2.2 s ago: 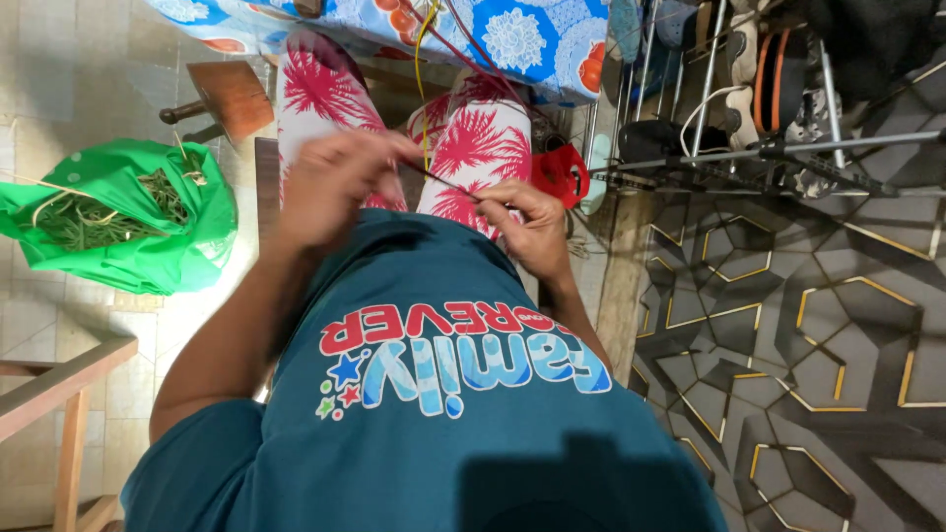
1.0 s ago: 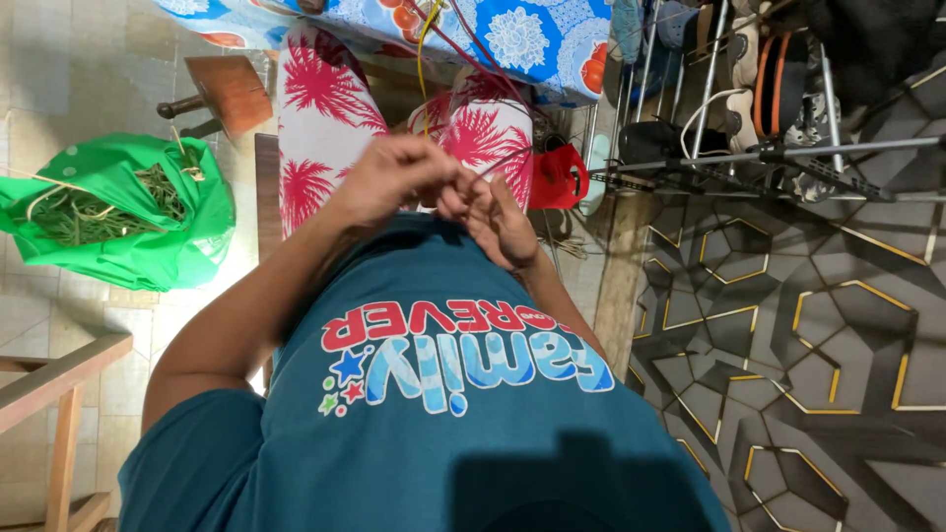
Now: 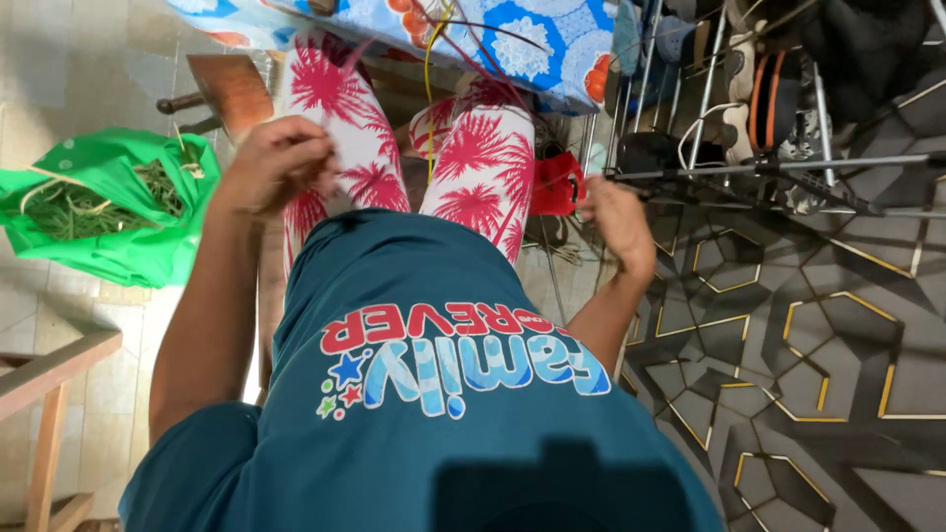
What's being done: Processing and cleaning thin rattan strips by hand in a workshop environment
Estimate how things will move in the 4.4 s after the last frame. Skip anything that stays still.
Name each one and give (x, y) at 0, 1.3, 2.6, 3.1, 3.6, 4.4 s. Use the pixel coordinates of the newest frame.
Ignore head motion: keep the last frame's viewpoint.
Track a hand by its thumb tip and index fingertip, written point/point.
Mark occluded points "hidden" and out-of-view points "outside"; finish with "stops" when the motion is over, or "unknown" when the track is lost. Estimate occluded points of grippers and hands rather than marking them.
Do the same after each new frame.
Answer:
red rattan strip: (355, 59) (449, 156) (436, 166) (417, 179) (466, 192) (422, 202)
left hand: (323, 143)/(322, 141) (319, 171)/(320, 171) (93, 170)/(109, 175) (117, 179)/(122, 183) (214, 159)/(230, 161) (397, 195)/(416, 183)
right hand: (593, 183)/(580, 190) (569, 128)/(547, 116) (602, 149)/(597, 148) (598, 156)/(593, 154) (689, 213)/(692, 207) (467, 180)/(456, 157)

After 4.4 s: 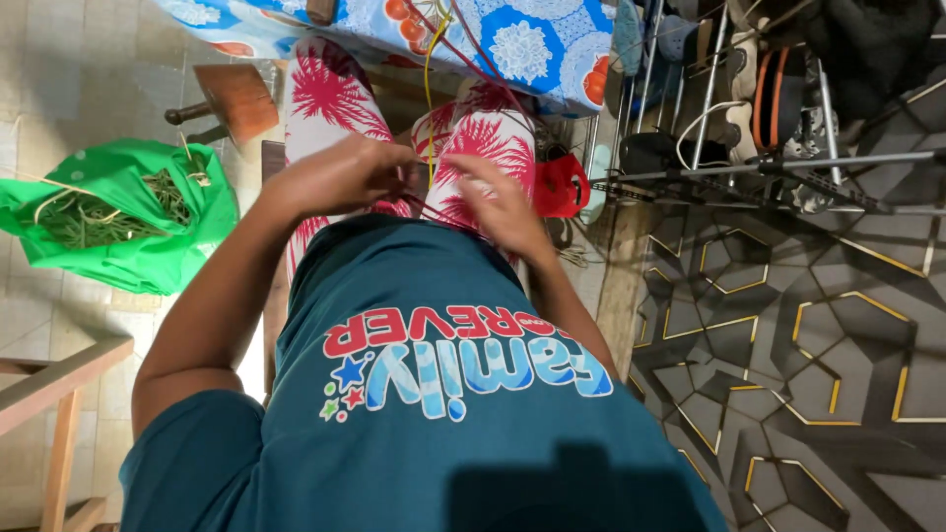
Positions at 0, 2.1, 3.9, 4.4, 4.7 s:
red rattan strip: (421, 204) (574, 32) (557, 26) stops
yellow rattan strip: (427, 81) (427, 81) (474, 126) (468, 128) (452, 134)
knife with a dark wooden handle: (321, 9) (321, 9) (321, 9) (335, 51) (344, 78)
left hand: (397, 198)/(415, 186) (387, 129)/(385, 134) unknown
right hand: (466, 182)/(455, 159) outside/(470, 34) (478, 147)/(480, 150) (473, 147)/(470, 135) (465, 160)/(461, 149)

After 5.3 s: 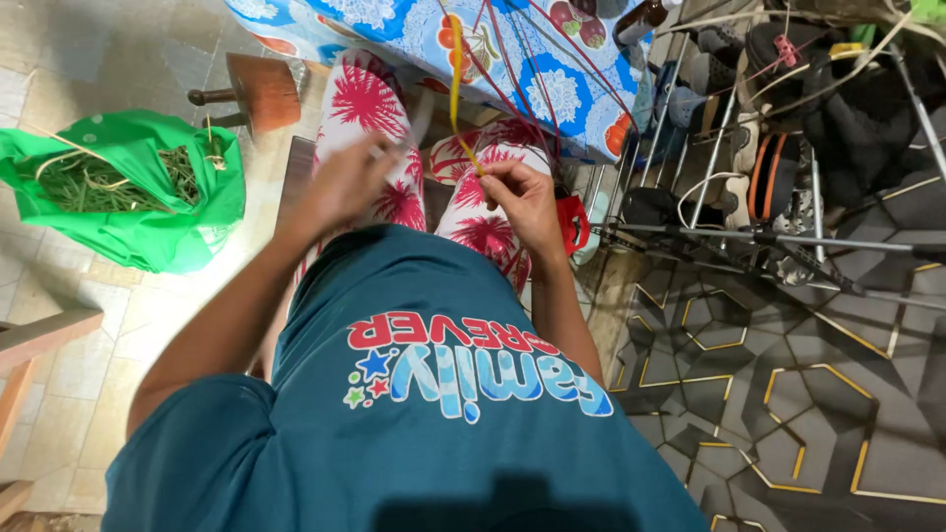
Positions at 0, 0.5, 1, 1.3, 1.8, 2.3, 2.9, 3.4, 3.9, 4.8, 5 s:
yellow rattan strip: (467, 151) (434, 180) (437, 177) (439, 177) (455, 181) (451, 184) (439, 186) (442, 196) (450, 179) (450, 159) (458, 158)
knife with a dark wooden handle: (406, 140) (460, 191) (463, 185) (469, 186) (383, 121) (482, 196) (392, 119) (496, 210) (387, 94) (375, 65) (414, 111)
left hand: (402, 163)/(398, 156) (474, 201)/(456, 209) (475, 196)/(459, 215) (476, 196)/(456, 220) (402, 120)/(394, 154) (481, 215)/(445, 237) (392, 121)/(372, 174) (493, 228)/(454, 244) (400, 91)/(372, 137) (389, 70)/(364, 121) (453, 159)/(415, 186)
right hand: (481, 179)/(480, 169) (474, 206)/(469, 200) (472, 207)/(471, 204) (478, 214)/(477, 213) (510, 232)/(511, 232) (483, 223)/(483, 219) (511, 244)/(510, 248) (476, 238)/(480, 234) (513, 243)/(515, 245) (528, 230)/(528, 236) (510, 216)/(511, 215)

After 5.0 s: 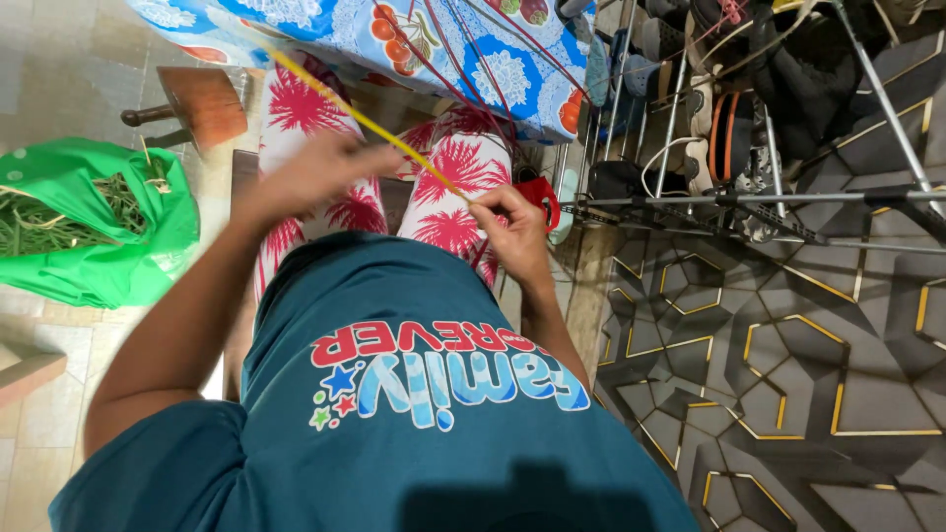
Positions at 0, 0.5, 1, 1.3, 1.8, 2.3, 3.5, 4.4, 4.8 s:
yellow rattan strip: (409, 152) (413, 178) (411, 167) (402, 161) (396, 153) (409, 166) (413, 162) (412, 171) (414, 185)
knife with a dark wooden handle: (346, 110) (443, 195) (435, 177) (423, 159) (417, 148) (422, 157) hidden hidden (382, 200)
left hand: (398, 155)/(365, 186) (450, 211)/(412, 223) (438, 191)/(417, 219) (427, 172)/(412, 206) (418, 156)/(407, 192) (430, 172)/(415, 206) (391, 166)/(381, 197) (394, 157)/(373, 182) (412, 162)/(391, 198)
right hand: (469, 206)/(470, 205) (460, 217)/(451, 228) (442, 203)/(441, 194) (453, 200)/(450, 190) (445, 176)/(448, 169) (433, 179)/(431, 176) (443, 205)/(443, 213) (440, 195)/(439, 190) (430, 202)/(431, 203)

